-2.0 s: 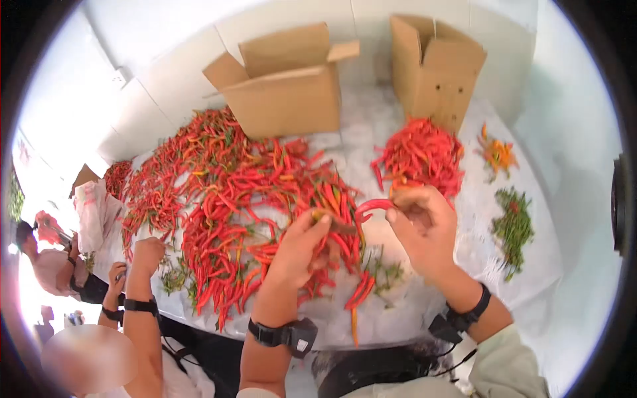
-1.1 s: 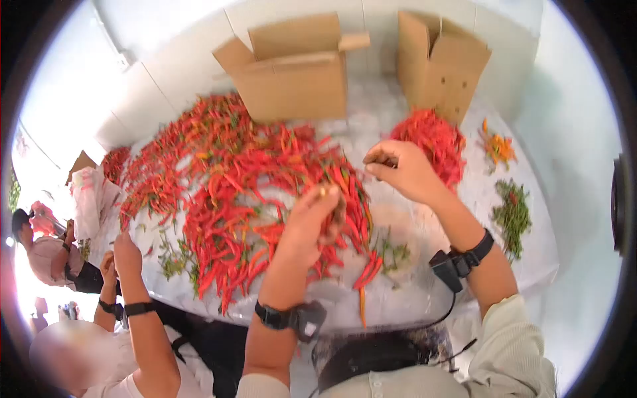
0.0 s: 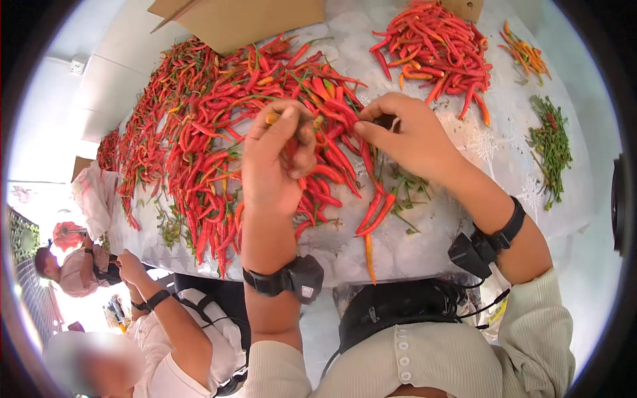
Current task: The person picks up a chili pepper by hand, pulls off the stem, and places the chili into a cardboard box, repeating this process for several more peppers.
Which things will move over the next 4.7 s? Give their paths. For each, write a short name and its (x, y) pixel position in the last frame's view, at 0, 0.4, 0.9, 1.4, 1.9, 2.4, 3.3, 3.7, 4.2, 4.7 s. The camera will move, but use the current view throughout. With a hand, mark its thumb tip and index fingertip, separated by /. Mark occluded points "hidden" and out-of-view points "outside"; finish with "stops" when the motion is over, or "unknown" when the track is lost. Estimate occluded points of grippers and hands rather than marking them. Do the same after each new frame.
handful of chilies: (274, 119) (309, 127) (277, 140) (271, 119) (309, 128) (326, 140) (330, 139) (333, 143) (324, 141) (281, 127)
long red chili: hidden hidden hidden (346, 114) (341, 150) (331, 176) (333, 177) (335, 179) (334, 173) (407, 11)
left hand: (289, 110)/(299, 109) (332, 127)/(324, 107) (265, 113)/(274, 107) (290, 111)/(284, 106) (331, 129)/(328, 115) (347, 149)/(352, 134) (356, 147)/(357, 138) (360, 153)/(361, 145) (351, 143)/(348, 133) (300, 113)/(302, 116)
right hand: (362, 130)/(366, 125) (355, 142)/(351, 146) (359, 159)/(346, 145) (359, 147)/(360, 133) (354, 155)/(356, 141) (371, 130)/(364, 124) (379, 136)/(384, 128) (396, 115)/(401, 106) (377, 141)/(373, 120) (447, 54)/(465, 21)

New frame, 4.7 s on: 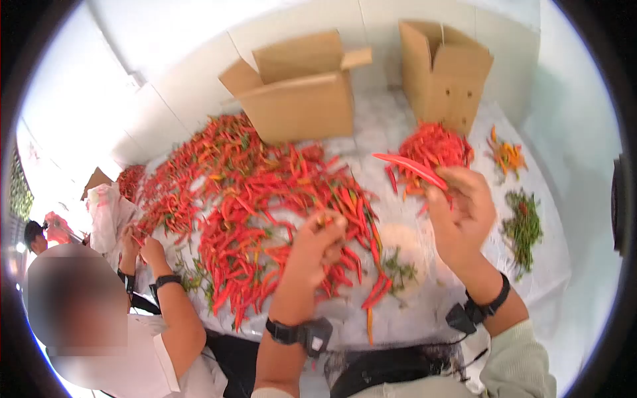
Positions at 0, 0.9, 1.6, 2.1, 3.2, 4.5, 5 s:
handful of chilies: (324, 223) (322, 237) (328, 237) (346, 229) (354, 235) (355, 243) (344, 239)
red chili: hidden hidden (377, 240) (372, 221) (361, 256) (358, 248) (346, 237)
left hand: (339, 216)/(339, 218) (322, 214)/(331, 220) (331, 219)/(340, 219) (363, 229)/(364, 227) (367, 240)/(366, 234) (357, 229)/(363, 228) (345, 219)/(353, 222)
right hand: (429, 192)/(441, 172) (382, 197)/(382, 189) (384, 245)/(391, 240) (385, 222)/(381, 220) (376, 234)/(377, 237) (399, 215)/(402, 211) (400, 269)/(397, 261)

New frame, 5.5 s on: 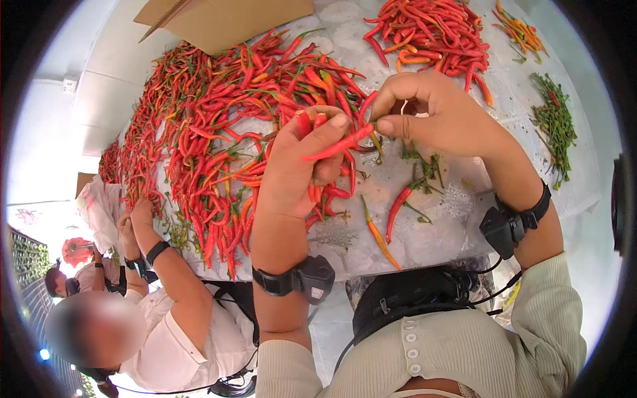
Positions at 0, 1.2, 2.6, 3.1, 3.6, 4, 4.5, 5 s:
handful of chilies: (311, 127) (320, 129) (290, 126) (295, 126) (311, 132) (315, 127) (336, 137) (341, 140)
straight red chili: (340, 144) (338, 166) hidden hidden hidden hidden hidden hidden
curved red chili with stem: (394, 211) (394, 211) (394, 211) (394, 211) (394, 211) (375, 195) (372, 171) (360, 177)
left hand: (335, 119)/(340, 119) (352, 128)/(351, 123) (310, 108)/(315, 126) (303, 105)/(311, 120) (325, 108)/(336, 120) (344, 122)/(345, 122) (379, 145)/(365, 133) (379, 149)/(369, 134)

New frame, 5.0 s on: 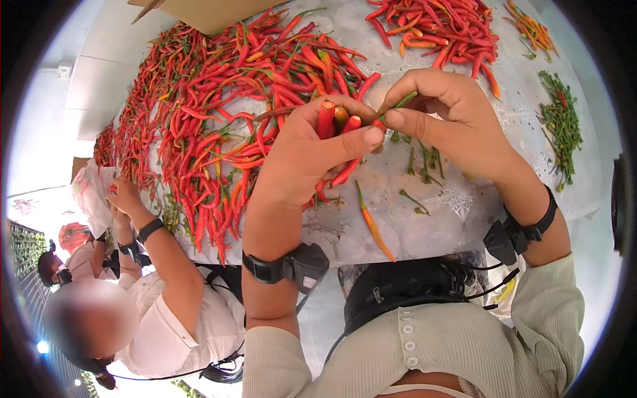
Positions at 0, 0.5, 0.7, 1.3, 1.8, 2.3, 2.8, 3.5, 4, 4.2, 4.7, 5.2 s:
handful of chilies: (336, 121) (339, 131) (326, 120) (283, 122) (302, 108) (329, 126) (332, 131) (335, 137) (314, 117) (302, 111) (302, 116) (399, 28)
curved red chili with stem: (355, 162) (354, 174) (340, 165) (284, 146) hidden hidden hidden hidden hidden hidden hidden hidden
thin orange chili: (375, 233) (375, 233) (375, 233) (375, 232) (336, 163) (340, 179) (339, 182) (345, 188) (322, 158) (322, 141) (310, 121) (404, 28)
left hand: (377, 132)/(367, 117) (378, 146)/(371, 126) (359, 129)/(358, 113) (295, 95)/(304, 89) (340, 107)/(328, 106) (373, 140)/(363, 121) (374, 150)/(366, 126) (375, 162)/(366, 137) (332, 117)/(343, 107) (308, 98)/(320, 93) (291, 84)/(303, 80) outside/(400, 2)
right hand: (391, 119)/(390, 114) (395, 118)/(389, 123) (400, 113)/(395, 122) (381, 211)/(364, 204) (383, 155)/(380, 136) (392, 136)/(387, 117) (390, 137)/(392, 120) (386, 138)/(384, 137) (383, 138)/(378, 132) (378, 159)/(379, 153) (378, 160)/(381, 146) (390, 166)/(389, 156)

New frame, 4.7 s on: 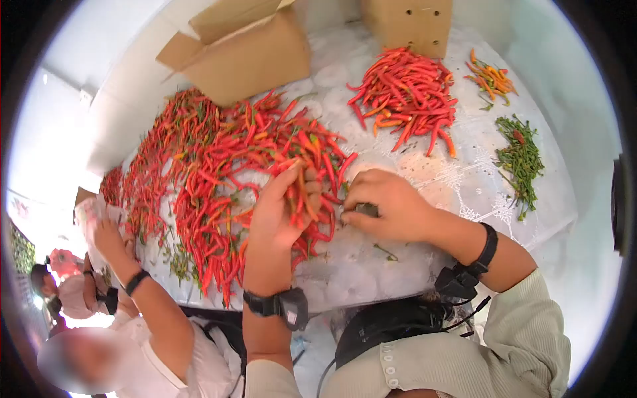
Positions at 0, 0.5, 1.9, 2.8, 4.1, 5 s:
handful of chilies: (299, 191) (367, 118) hidden hidden hidden hidden
thin orange chili: (304, 194) (385, 113) hidden hidden hidden hidden
orange-red chili: hidden hidden hidden (323, 209) (322, 150) (323, 181)
left hand: (291, 167)/(299, 165) (362, 92)/(368, 95) (191, 84)/(197, 75) (180, 146)/(193, 139) (298, 141)/(283, 130) (336, 180)/(332, 171)
right hand: (352, 221)/(354, 211) (361, 225)/(361, 217) (332, 240)/(316, 227) (331, 203)/(317, 194) (354, 158)/(351, 146) (347, 174)/(347, 168)

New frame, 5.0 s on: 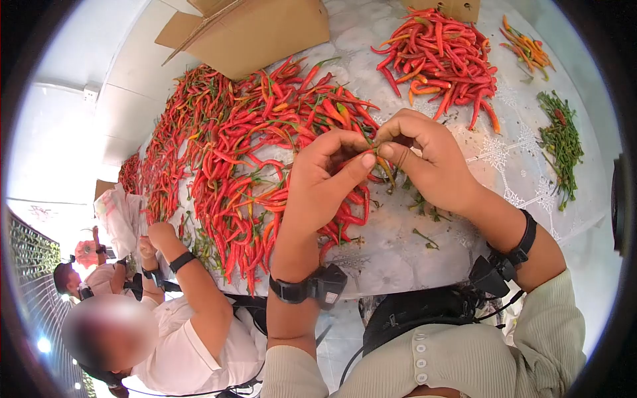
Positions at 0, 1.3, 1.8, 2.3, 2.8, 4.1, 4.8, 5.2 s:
orange-red chili: (356, 159) (297, 135) (325, 144) (335, 149) (302, 134) (343, 160) stops
stemless red chili: hidden (382, 157) (373, 152) (366, 154) (317, 153) hidden hidden hidden
red and yellow-green chili: hidden hidden hidden hidden (373, 158) (357, 188) (356, 195) (355, 193)
left hand: (372, 158)/(367, 146) (303, 129)/(318, 137) (345, 146)/(348, 143) (349, 154)/(353, 151) (302, 133)/(322, 133) (371, 169)/(370, 159) (366, 173)/(370, 163) (363, 169)/(367, 160)
right hand: (385, 150)/(384, 143) (402, 146)/(392, 139) (384, 149)/(375, 124) (384, 145)/(372, 124) (393, 155)/(381, 141) (377, 152)/(383, 159) (384, 148)/(381, 158) (386, 141)/(379, 158)

